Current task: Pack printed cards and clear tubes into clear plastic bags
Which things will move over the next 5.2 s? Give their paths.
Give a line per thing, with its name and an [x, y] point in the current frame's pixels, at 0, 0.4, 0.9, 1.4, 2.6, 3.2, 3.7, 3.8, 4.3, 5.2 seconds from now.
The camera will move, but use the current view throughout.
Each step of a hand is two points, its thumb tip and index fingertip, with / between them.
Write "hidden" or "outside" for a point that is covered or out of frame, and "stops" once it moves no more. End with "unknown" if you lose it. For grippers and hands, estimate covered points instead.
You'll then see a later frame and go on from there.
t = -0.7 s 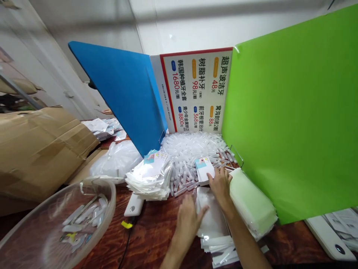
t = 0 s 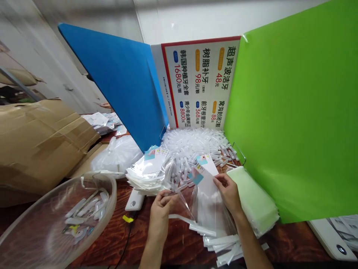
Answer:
printed card: [204, 179] [200, 211] [199, 203] [199, 200] [152, 160] stops
clear plastic bag: [185, 203] [184, 192] [184, 194] [190, 198] [153, 165] stops
printed card: [207, 164] [207, 164] [207, 164] [207, 164] [205, 166] [212, 175] [205, 209] [202, 205] [198, 198] [189, 190]
clear plastic bag: hidden hidden hidden hidden [202, 211] [195, 208] [187, 195] [186, 196] [188, 195] [188, 192]
left hand: [176, 196]/[169, 193] [175, 185]/[169, 184] [177, 189]/[170, 189] [184, 191]/[181, 192] [161, 167]/[160, 167] [189, 204]/[188, 201] [179, 186]/[178, 187] [181, 186]/[180, 186] [179, 186]/[176, 187] [195, 194]/[190, 189]
right hand: [213, 179]/[213, 180] [211, 197]/[211, 197] [208, 191]/[207, 193] [208, 188]/[207, 189] [208, 170]/[214, 170] [222, 180]/[221, 178] [214, 198]/[210, 195] [213, 196]/[209, 194] [211, 191]/[206, 188] [207, 192]/[203, 183]

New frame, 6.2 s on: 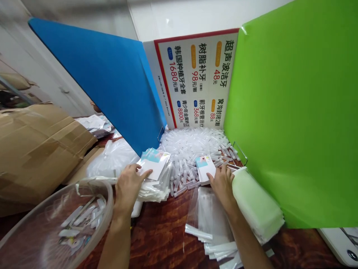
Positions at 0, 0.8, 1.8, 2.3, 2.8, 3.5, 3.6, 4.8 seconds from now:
printed card: [206, 168] [211, 171] [204, 200] [184, 181] [151, 164] stops
clear plastic bag: [200, 215] [197, 213] [194, 200] [189, 189] [153, 170] [149, 168] stops
printed card: hidden hidden [206, 166] [206, 166] [205, 168] [207, 167] [204, 167] [201, 204]
clear plastic bag: hidden hidden hidden hidden [209, 218] [201, 211] [198, 211] [188, 200]
left hand: [148, 168]/[141, 170] [191, 202]/[190, 197] [185, 189]/[187, 192] [183, 187]/[183, 194] [146, 165]/[145, 166] [192, 202]/[194, 204] [188, 201]/[191, 200] [174, 185]/[174, 188]
right hand: [210, 171]/[214, 171] [224, 177]/[222, 172] [219, 194]/[214, 191] [201, 191]/[200, 182] [208, 172]/[213, 168] [212, 171]/[214, 162] [211, 171]/[212, 168] [211, 195]/[207, 194]

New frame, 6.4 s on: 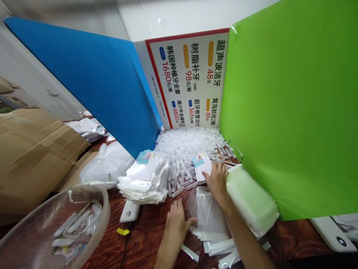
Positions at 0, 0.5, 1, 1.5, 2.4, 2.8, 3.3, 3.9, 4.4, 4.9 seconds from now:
printed card: [203, 166] [204, 175] [211, 176] [204, 212] [161, 179] [146, 165] [143, 166] [143, 166] [143, 166] hidden
clear plastic bag: [193, 233] [182, 208] [188, 207] [185, 205] [168, 188] [147, 170] [144, 170] [144, 170] [144, 170] hidden
printed card: hidden hidden hidden [203, 167] [203, 167] [202, 168] [203, 169] [201, 203] [185, 189] [141, 163]
clear plastic bag: hidden hidden hidden hidden hidden [193, 215] [193, 212] [181, 196] [189, 193] [145, 170]
left hand: [189, 212]/[183, 199] [178, 202]/[177, 208] [180, 199]/[184, 194] [174, 189]/[175, 189] [160, 182]/[156, 177] [141, 161]/[137, 162] [189, 207]/[183, 197] [172, 188]/[171, 187] [187, 192]/[188, 193] [141, 170]/[137, 170]
right hand: [206, 171]/[210, 164] [212, 174]/[211, 170] [222, 179]/[221, 176] [211, 197]/[205, 195] [204, 184]/[202, 180] [205, 171]/[210, 168] [210, 171]/[209, 164] [210, 195]/[203, 190] [201, 190]/[198, 181] [207, 173]/[203, 170]

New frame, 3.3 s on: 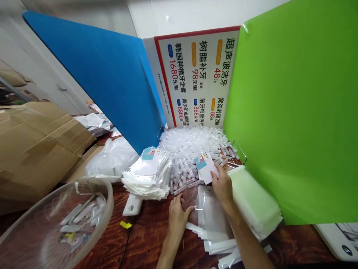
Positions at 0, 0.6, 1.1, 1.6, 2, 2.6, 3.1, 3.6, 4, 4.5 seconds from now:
printed card: [206, 168] [203, 202] [188, 187] [146, 159] [148, 162] [148, 162] [148, 162] [148, 162] hidden hidden
clear plastic bag: [195, 211] [184, 194] [192, 192] [149, 166] [148, 167] [148, 167] [148, 167] [148, 167] hidden hidden
printed card: hidden [206, 166] [206, 166] [206, 166] [206, 166] [209, 164] [208, 209] [183, 184] [147, 161] [149, 163]
clear plastic bag: hidden hidden hidden hidden [207, 212] [196, 208] [182, 201] [188, 189] [150, 169] [149, 167]
left hand: [191, 205]/[185, 195] [175, 185]/[174, 184] [190, 190]/[191, 191] [146, 166]/[142, 166] [183, 185]/[181, 183] [185, 202]/[189, 197] [169, 185]/[170, 185] [187, 191]/[187, 199] [146, 167]/[140, 164] unknown
right hand: [213, 171]/[213, 164] [213, 195]/[206, 189] [204, 189]/[201, 181] [210, 172]/[207, 169] [210, 171]/[214, 169] [217, 168]/[216, 163] [216, 197]/[209, 193] [200, 188]/[196, 177] [205, 175]/[201, 168] [210, 173]/[214, 169]

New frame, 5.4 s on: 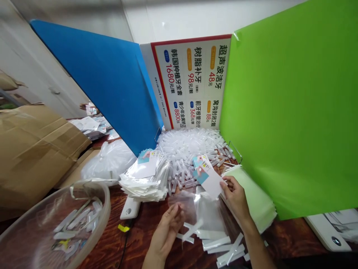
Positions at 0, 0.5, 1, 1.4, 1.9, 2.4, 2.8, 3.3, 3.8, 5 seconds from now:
printed card: [209, 178] [208, 207] [194, 192] [194, 200] [194, 198] [186, 196] [145, 165] stops
clear plastic bag: [186, 214] [186, 203] [182, 193] [187, 198] [194, 201] [188, 200] [148, 170] stops
printed card: hidden [204, 167] [204, 167] [204, 167] [204, 167] [204, 167] [204, 167] [204, 167] [205, 168] [185, 199]
clear plastic bag: hidden hidden hidden hidden hidden hidden [188, 220] [188, 220] [182, 213] [187, 204]
small clear tube: hidden hidden hidden hidden hidden hidden hidden hidden [173, 208] [148, 243]
left hand: [178, 206]/[177, 204] [178, 192]/[177, 192] [183, 193]/[181, 195] [183, 194]/[182, 195] [189, 196]/[187, 190] [193, 200]/[190, 192] [145, 169]/[139, 166] [178, 204]/[170, 199] [180, 210]/[176, 214] [187, 223]/[180, 216]
right hand: [220, 182]/[220, 182] [220, 193]/[217, 193] [208, 186]/[207, 184] [206, 192]/[206, 191] [203, 207]/[200, 191] [200, 211]/[195, 193] [204, 176]/[201, 172] [206, 172]/[212, 169] [212, 171]/[211, 166] [202, 199]/[200, 192]

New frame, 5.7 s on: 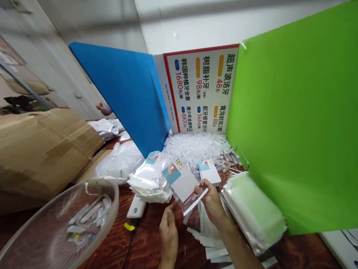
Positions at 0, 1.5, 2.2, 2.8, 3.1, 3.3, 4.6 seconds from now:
printed card: [180, 179] [153, 165] [153, 165] [153, 165] hidden hidden hidden
clear plastic bag: [184, 187] [153, 169] [153, 169] [153, 169] hidden hidden hidden
printed card: [209, 171] [213, 176] [205, 201] [190, 190] [153, 161] [153, 166] [152, 165]
clear plastic bag: hidden [198, 208] [192, 198] [194, 195] [155, 170] [155, 171] [153, 169]
printed card: hidden hidden [208, 170] [208, 170] [208, 170] [207, 171] [202, 212]
clear plastic bag: hidden hidden hidden hidden [205, 216] [205, 216] [188, 205]
left hand: [174, 206]/[177, 201] [190, 206]/[194, 202] [185, 193]/[187, 192] [197, 198]/[197, 202] [153, 169]/[146, 160] [147, 163]/[145, 161] [183, 195]/[183, 194]
right hand: [194, 186]/[198, 187] [224, 177]/[224, 174] [216, 194]/[213, 192] [208, 192]/[208, 187] [210, 176]/[208, 176] [210, 171]/[212, 170] [210, 204]/[207, 201]

